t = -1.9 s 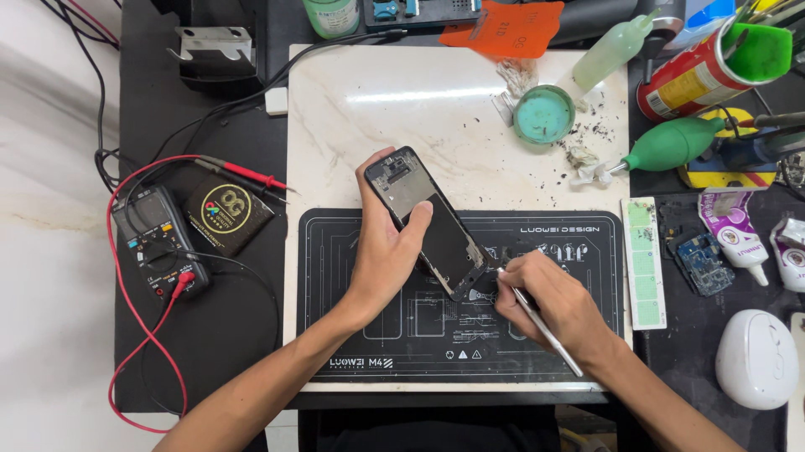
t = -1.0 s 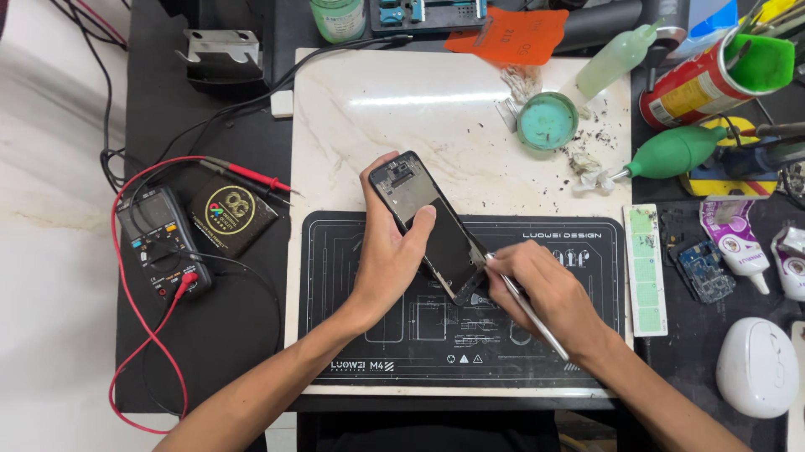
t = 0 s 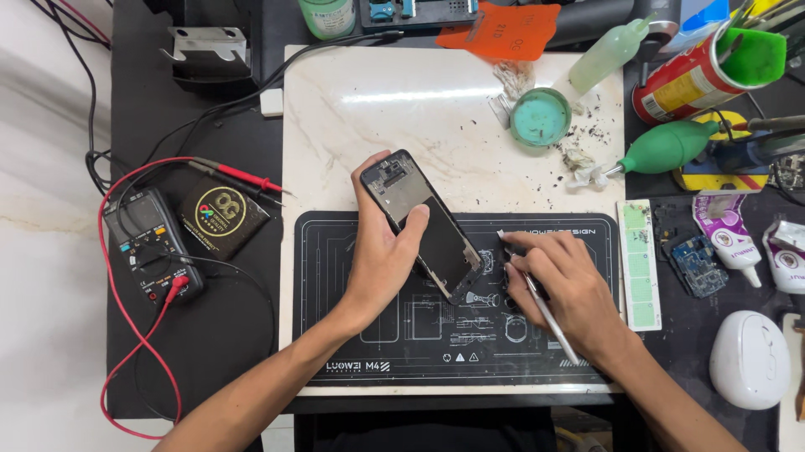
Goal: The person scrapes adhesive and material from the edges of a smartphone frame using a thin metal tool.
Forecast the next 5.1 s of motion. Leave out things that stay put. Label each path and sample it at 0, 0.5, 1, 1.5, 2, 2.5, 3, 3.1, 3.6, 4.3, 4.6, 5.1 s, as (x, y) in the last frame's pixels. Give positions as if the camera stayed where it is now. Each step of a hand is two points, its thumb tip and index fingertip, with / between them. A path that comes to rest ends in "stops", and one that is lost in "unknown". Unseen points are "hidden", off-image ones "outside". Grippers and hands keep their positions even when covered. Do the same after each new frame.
black smartphone frame: (423, 226) (422, 224) (421, 225) (423, 224) (424, 224) (423, 226) (421, 227) (422, 225) (418, 228) (420, 226) (424, 236) (430, 244)
thin silver metal scraper: (538, 298) (546, 306) (530, 326) (535, 327) (535, 327) (531, 327) (522, 316) (517, 308) (503, 293) (504, 287) (518, 314) (516, 312)
left hand: (421, 208)/(391, 154) (420, 206)/(391, 154) (421, 207)/(389, 153) (422, 207)/(389, 153) (422, 208)/(391, 155) (421, 209)/(391, 155) (420, 208)/(388, 156) (419, 208)/(388, 156) (420, 209)/(388, 157) (420, 211)/(390, 159) (424, 218)/(395, 168) (431, 222)/(401, 176)
right hand: (511, 273)/(521, 264) (523, 284)/(532, 273) (498, 303)/(510, 295) (501, 301)/(515, 295) (501, 301)/(515, 296) (496, 302)/(510, 295) (491, 293)/(502, 286) (487, 285)/(497, 277) (475, 269)/(484, 262) (477, 270)/(484, 259) (487, 289)/(495, 280) (483, 287)/(492, 278)

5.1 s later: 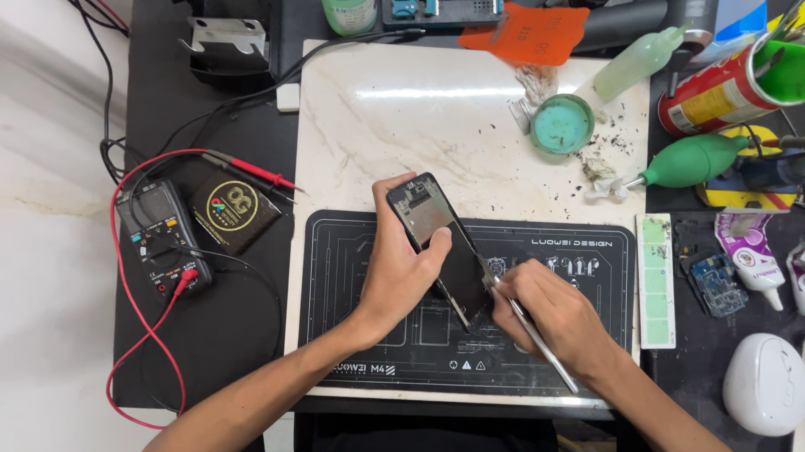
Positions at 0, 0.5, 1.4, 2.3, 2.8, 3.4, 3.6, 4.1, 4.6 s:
thin silver metal scraper: (527, 325) (528, 324) (515, 307) (515, 305) (514, 304) (517, 309) (513, 301) (523, 308) (548, 329)

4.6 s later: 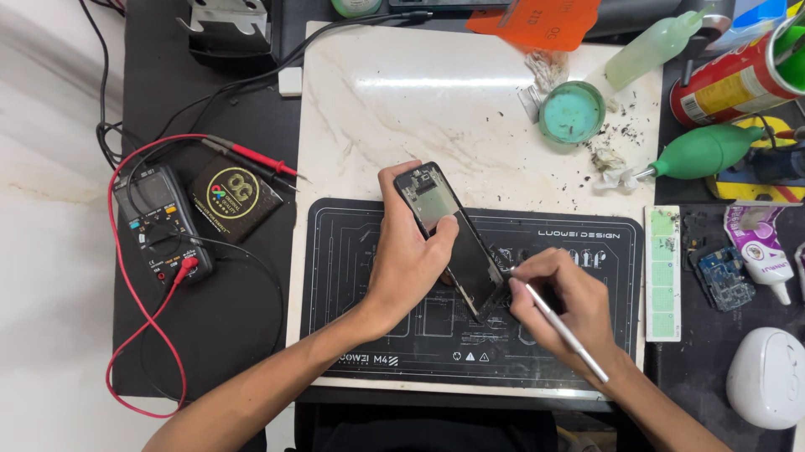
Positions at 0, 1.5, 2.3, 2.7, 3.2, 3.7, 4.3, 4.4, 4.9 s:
thin silver metal scraper: (553, 319) (535, 314) (526, 299) (533, 306) (531, 301) (526, 298) (523, 294) (521, 291) (525, 299)
right hand: (514, 285)/(521, 275) (503, 284)/(514, 271) (499, 279)/(508, 265) (497, 277)/(507, 264) (497, 277)/(506, 262) stops

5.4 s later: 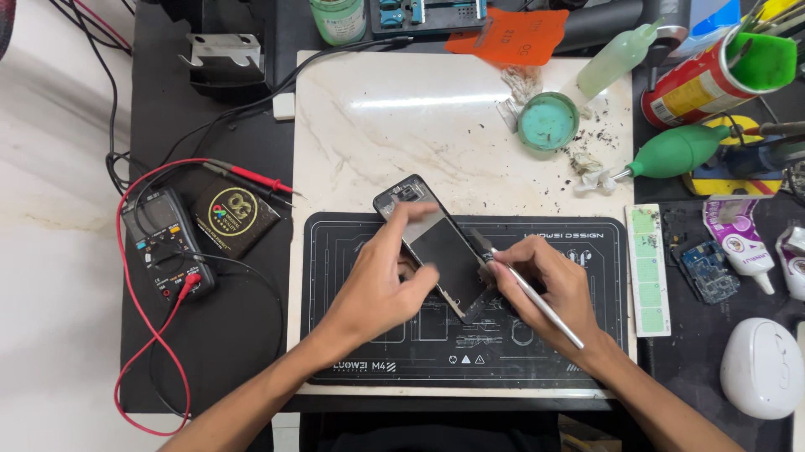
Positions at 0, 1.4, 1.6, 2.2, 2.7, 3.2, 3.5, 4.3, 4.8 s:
black smartphone frame: (436, 246) (458, 271) (458, 272) (457, 274) stops
thin silver metal scraper: (527, 289) (543, 328) (536, 321) (534, 320) (531, 318) (533, 322) (532, 320) (526, 317) (524, 313)
left hand: (433, 265)/(436, 207) (446, 280)/(461, 263) stops
right hand: (498, 267)/(502, 258) (505, 305)/(516, 294) (504, 304)/(515, 293) (500, 304)/(511, 291) (500, 302)/(509, 289) (497, 301)/(509, 290) (497, 301)/(508, 290) (494, 300)/(506, 289) (495, 297)/(504, 284)

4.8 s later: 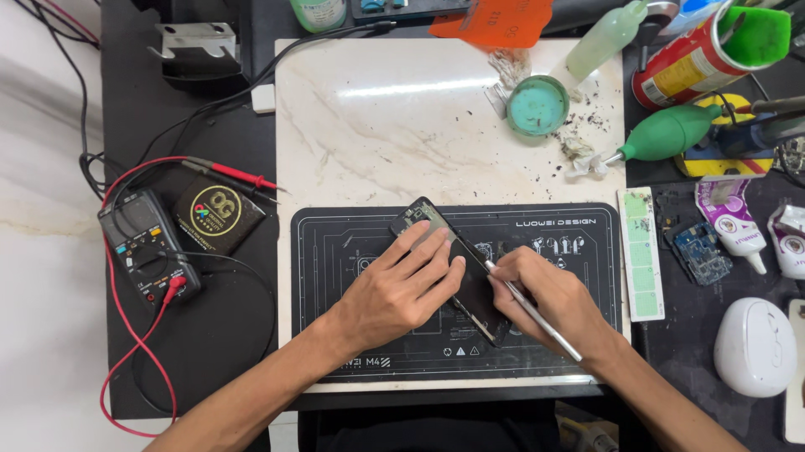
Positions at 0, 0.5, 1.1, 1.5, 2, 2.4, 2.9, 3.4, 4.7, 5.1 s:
thin silver metal scraper: (526, 304) (548, 333) (541, 328) (532, 318) (529, 320) (522, 310) (522, 308) (521, 306) (530, 320) (531, 317)
right hand: (497, 288)/(505, 275) (514, 312)/(523, 302) (506, 306)/(518, 296) (498, 297)/(511, 291) (496, 296)/(507, 285) (494, 293)/(504, 284) (492, 292)/(506, 284) (491, 289)/(508, 286) (498, 301)/(516, 300) (502, 299)/(515, 297)

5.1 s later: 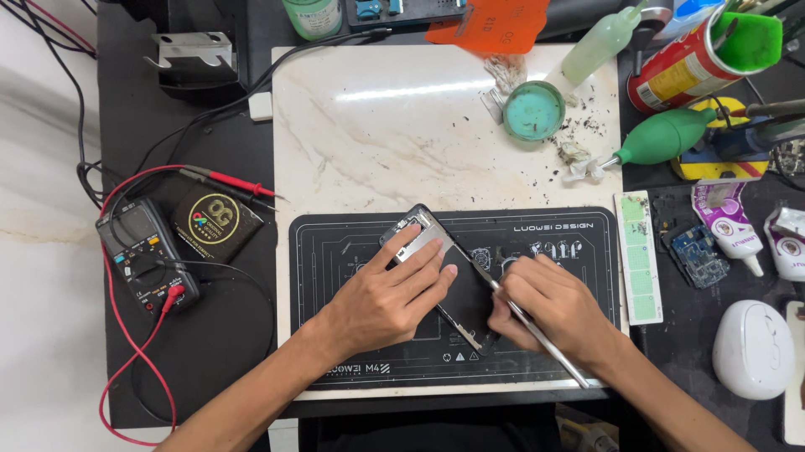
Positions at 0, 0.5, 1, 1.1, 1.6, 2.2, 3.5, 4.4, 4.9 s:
thin silver metal scraper: (527, 321) (521, 311) (538, 267) (536, 263) (541, 238) (538, 314) (529, 319) (516, 315) (512, 314)
left hand: (431, 285)/(451, 272) (434, 285)/(453, 271) (442, 299)/(463, 279) (443, 300)/(463, 280) (437, 289)/(455, 272) (436, 289)/(451, 274) (432, 286)/(451, 271) (433, 290)/(449, 273) (429, 292)/(449, 275)
right hand: (499, 304)/(511, 301) (496, 293)/(507, 286) (486, 274)/(489, 253) (482, 267)/(484, 257) (507, 218)/(518, 217) (506, 294)/(510, 280) (499, 301)/(508, 292) (486, 296)/(489, 282) (488, 299)/(492, 285)

